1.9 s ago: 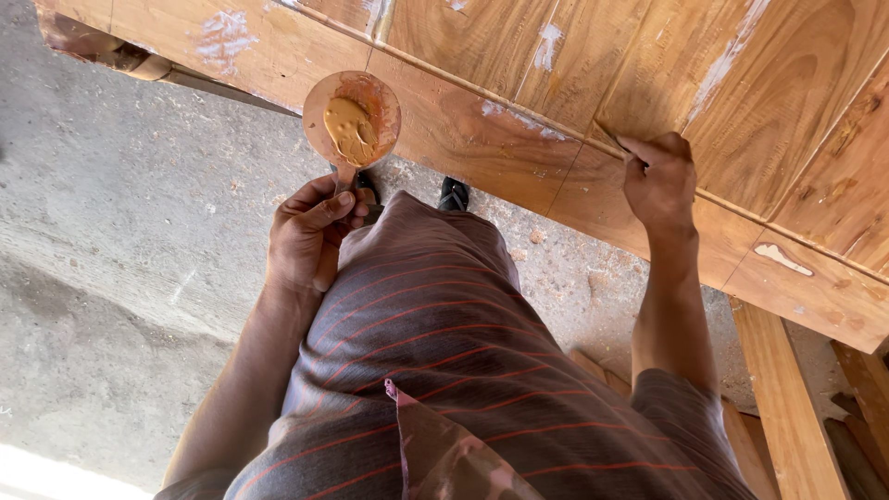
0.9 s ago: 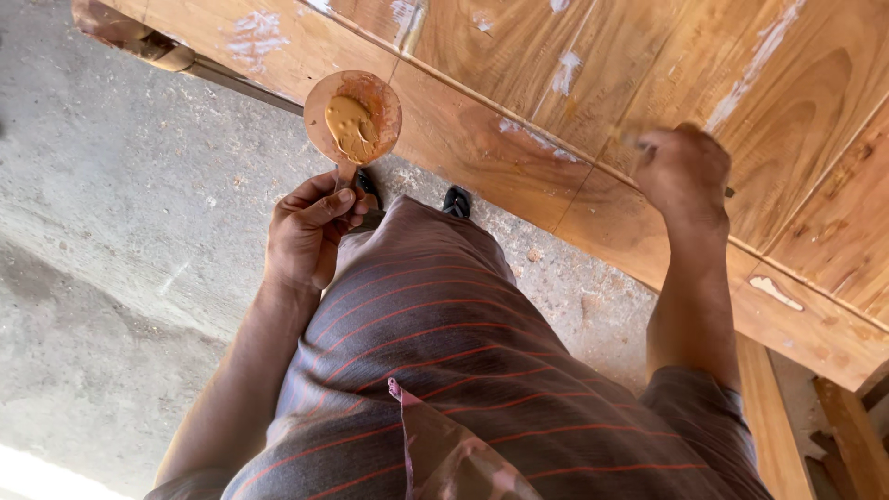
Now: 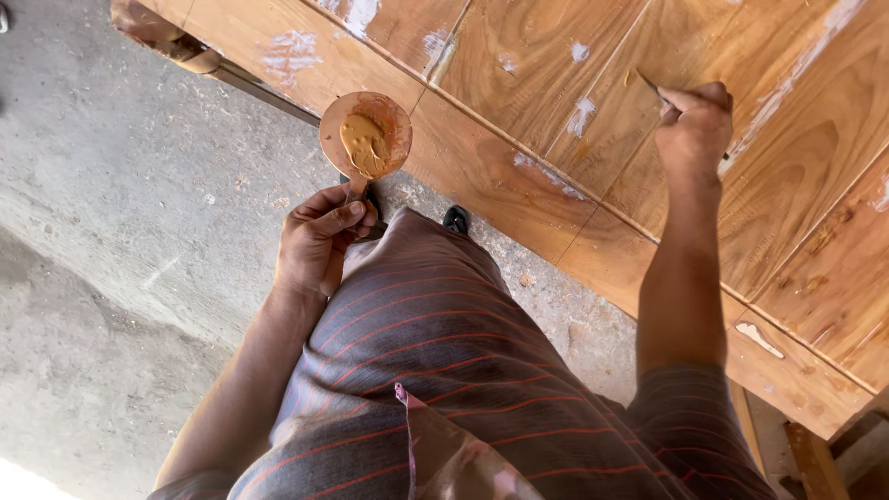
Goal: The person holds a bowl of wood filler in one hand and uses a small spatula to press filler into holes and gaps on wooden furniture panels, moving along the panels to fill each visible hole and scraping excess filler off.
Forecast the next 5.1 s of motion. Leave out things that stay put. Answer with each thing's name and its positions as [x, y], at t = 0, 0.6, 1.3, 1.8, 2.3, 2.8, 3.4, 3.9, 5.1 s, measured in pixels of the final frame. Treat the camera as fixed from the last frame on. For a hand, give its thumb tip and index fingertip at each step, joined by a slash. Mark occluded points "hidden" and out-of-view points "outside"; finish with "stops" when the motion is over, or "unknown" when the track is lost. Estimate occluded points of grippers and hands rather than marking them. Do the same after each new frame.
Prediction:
round dish of tan wood filler: [365, 136] [370, 134] [358, 131] [362, 139] [388, 134] [415, 138] [376, 138] [376, 141] [386, 139]
small dark-handled spatula: [658, 93] [649, 97] [643, 93] [616, 105] [539, 164] [453, 186] [565, 163] [559, 162] [454, 178]
left hand: [356, 205]/[361, 189] [361, 204]/[365, 189] [355, 201]/[365, 189] [361, 207]/[368, 189] [386, 213]/[384, 189] [404, 212]/[402, 186] [370, 210]/[372, 189] [368, 212]/[371, 190] [382, 203]/[385, 186]
right hand: [673, 103]/[661, 87] [653, 126]/[638, 107] [644, 119]/[631, 100] [626, 121]/[620, 107] [554, 178]/[549, 164] [476, 198]/[457, 181] [577, 183]/[569, 165] [574, 174]/[562, 158] [472, 185]/[460, 173]

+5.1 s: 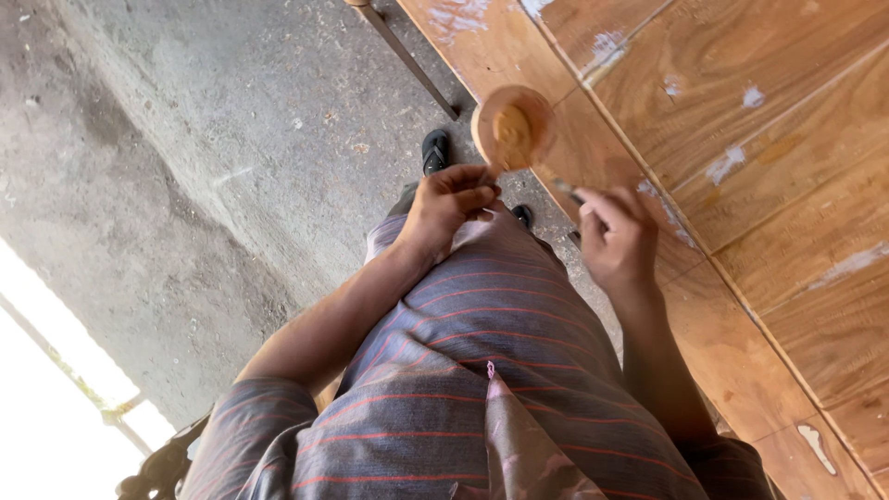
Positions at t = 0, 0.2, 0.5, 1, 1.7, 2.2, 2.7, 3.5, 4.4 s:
round dish of tan wood filler: [513, 129] [422, 110] [367, 93] [331, 30] [356, 34] [370, 23] [349, 14] [263, 40] outside
small dark-handled spatula: [568, 190] [552, 138] [516, 93] [512, 112] [515, 115] [392, 45] [392, 40] outside outside
left hand: [486, 191]/[492, 175] [414, 172]/[422, 159] [359, 149]/[371, 137] [313, 90]/[327, 79] [337, 91]/[353, 84] [348, 90]/[362, 77] [335, 82]/[349, 69] [261, 88]/[274, 82] outside
right hand: [584, 203]/[577, 188] [567, 155]/[562, 140] [531, 117]/[525, 96] [523, 140]/[519, 115] [528, 132]/[530, 108] [419, 68]/[401, 43] [407, 43]/[396, 29] outside outside

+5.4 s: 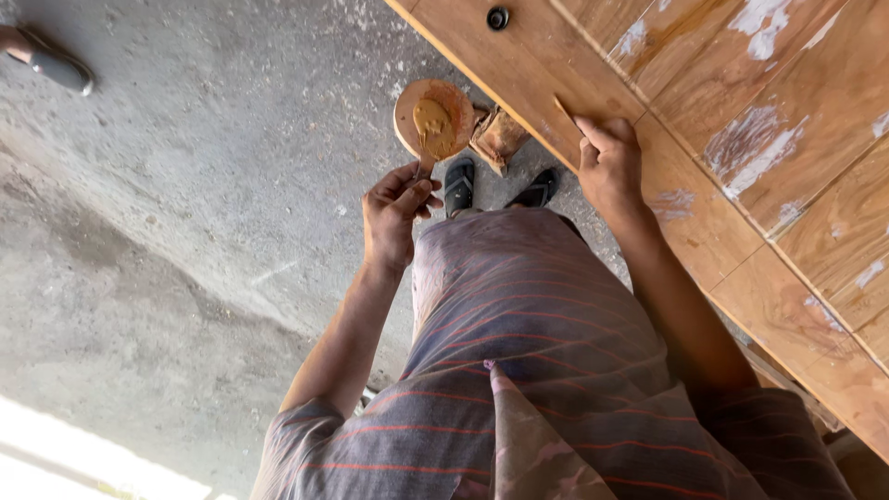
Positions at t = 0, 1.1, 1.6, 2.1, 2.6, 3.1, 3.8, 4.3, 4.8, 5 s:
round dish of tan wood filler: [433, 119] [433, 119] [433, 127] [438, 122] [447, 117] [451, 110] [438, 120] [454, 115] [416, 131] [419, 129]
small dark-handled spatula: [572, 118] [629, 74] [637, 81] [637, 78] [644, 46] [643, 49] [643, 41] [603, 27] outside [592, 6]
left hand: [424, 183]/[427, 164] [425, 183]/[430, 165] [425, 189]/[428, 171] [430, 185]/[432, 166] [437, 180]/[439, 161] [440, 175]/[443, 154] [431, 183]/[432, 164] [445, 181]/[447, 161] [418, 196]/[418, 176] [419, 195]/[419, 174]
right hand: [583, 127]/[573, 106] [640, 84]/[623, 54] [651, 91]/[632, 64] [634, 76]/[621, 54] [646, 54]/[647, 23] [631, 58]/[635, 27] [658, 54]/[650, 29] [615, 39]/[598, 12] outside [590, 6]/outside

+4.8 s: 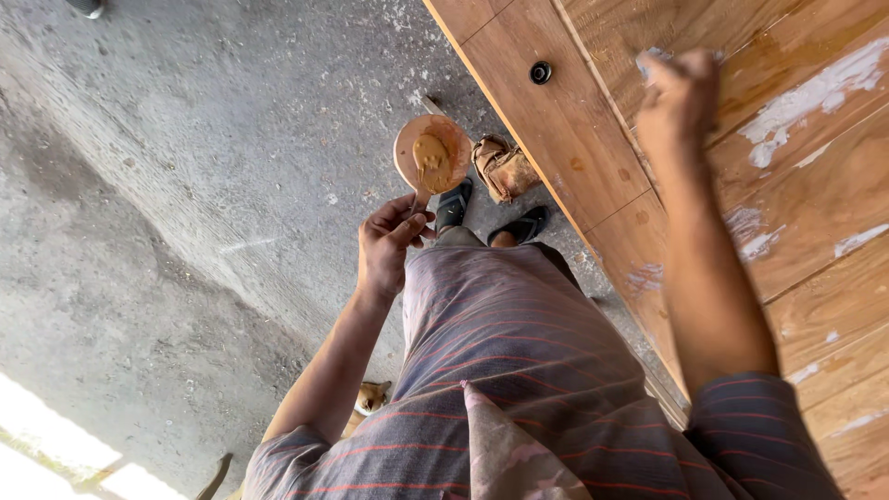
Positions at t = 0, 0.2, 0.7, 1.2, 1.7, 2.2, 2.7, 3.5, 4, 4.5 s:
round dish of tan wood filler: [432, 154] [435, 153] [447, 150] [442, 149] [435, 140] [442, 144] [446, 138] [458, 152] [552, 203] [610, 254]
small dark-handled spatula: [651, 64] [618, 87] [624, 83] outside outside [666, 8] [572, 115] [684, 34] [564, 234] [698, 385]
small black cap: [540, 72] [540, 72] [540, 72] [540, 72] [540, 72] [540, 72] [540, 72] outside hidden hidden
left hand: [419, 215]/[423, 196] [422, 215]/[425, 195] [431, 211]/[435, 189] [428, 213]/[431, 191] [422, 206]/[424, 186] [428, 209]/[432, 188] [433, 205]/[435, 183] [439, 220]/[445, 197] [505, 250]/[516, 232] [568, 299]/[571, 278]
right hand: [644, 67]/[632, 45] [616, 86]/[608, 59] [620, 84]/[607, 55] outside [696, 9]/outside [686, 12]/outside [583, 123]/[591, 109] [653, 55]/[671, 41] [580, 269]/[580, 244] [695, 398]/[702, 390]

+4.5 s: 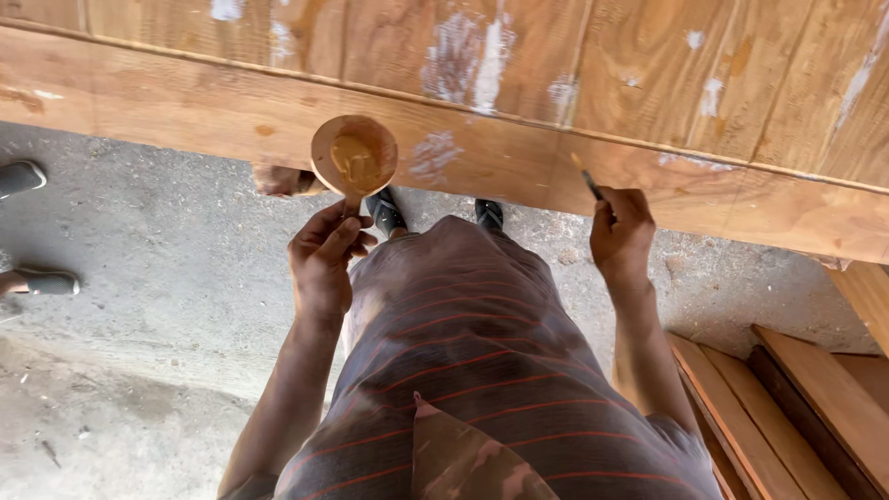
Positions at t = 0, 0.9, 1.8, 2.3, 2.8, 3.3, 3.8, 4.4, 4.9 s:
round dish of tan wood filler: [354, 156] [454, 154] [447, 173] [449, 180] [449, 179] [443, 185] [430, 194] [441, 193] [441, 188]
small dark-handled spatula: [593, 186] [666, 135] [667, 144] [653, 137] [645, 139] [613, 138] [640, 133] [547, 115] [557, 126]
left hand: [352, 222]/[355, 201] [447, 232]/[445, 208] [443, 244]/[443, 224] [445, 249]/[443, 228] [444, 248]/[443, 228] [440, 253]/[439, 233] [433, 261]/[431, 240] [442, 261]/[439, 239] [445, 258]/[440, 235]
right hand: [603, 200]/[599, 187] [683, 154]/[677, 137] [691, 149]/[676, 135] [669, 149]/[659, 132] [672, 147]/[660, 129] [634, 152]/[622, 139] [640, 145]/[624, 133] [567, 131]/[553, 115] [568, 137]/[555, 124]

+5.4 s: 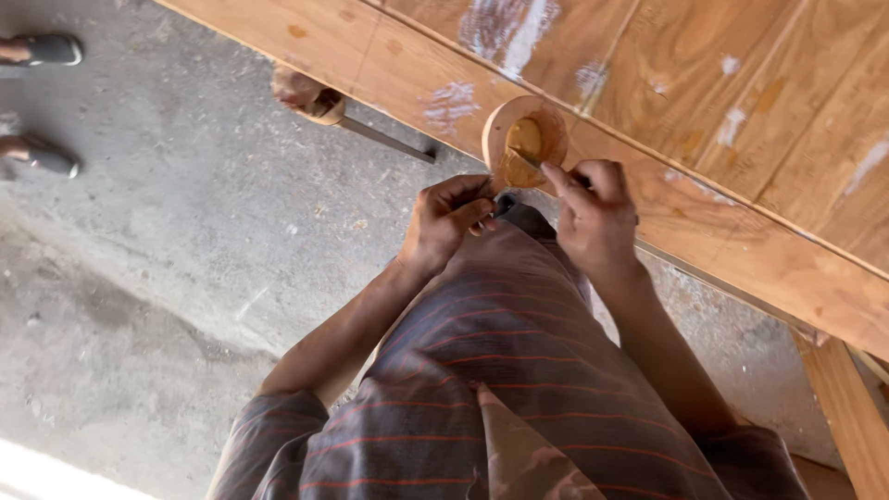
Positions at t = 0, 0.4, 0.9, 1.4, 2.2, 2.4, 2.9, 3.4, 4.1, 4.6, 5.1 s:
round dish of tan wood filler: [525, 142] [516, 117] [537, 185] [549, 193] [556, 179] [555, 178] [558, 177] [560, 179] [569, 169] [574, 140] [584, 140]
small dark-handled spatula: [538, 164] [682, 168] [733, 100] [720, 95] [727, 83] [717, 143] [705, 178] [709, 175] [712, 186] [716, 188] [720, 191]
left hand: [484, 203]/[492, 187] [480, 188]/[491, 173] [520, 246]/[523, 230] [537, 252]/[535, 236] [542, 242]/[542, 225] [541, 242]/[540, 225] [544, 239]/[543, 222] [546, 239]/[546, 224] [553, 232]/[553, 214] [546, 203]/[550, 185] [553, 197]/[558, 184]
right hand: [564, 192]/[543, 165] [691, 184]/[687, 164] [751, 122]/[741, 99] [737, 114]/[732, 97] [740, 102]/[727, 92] [731, 147]/[722, 137] [719, 184]/[705, 171] [725, 179]/[704, 171] [726, 193]/[714, 182] [735, 200]/[720, 185] [736, 194]/[725, 181]

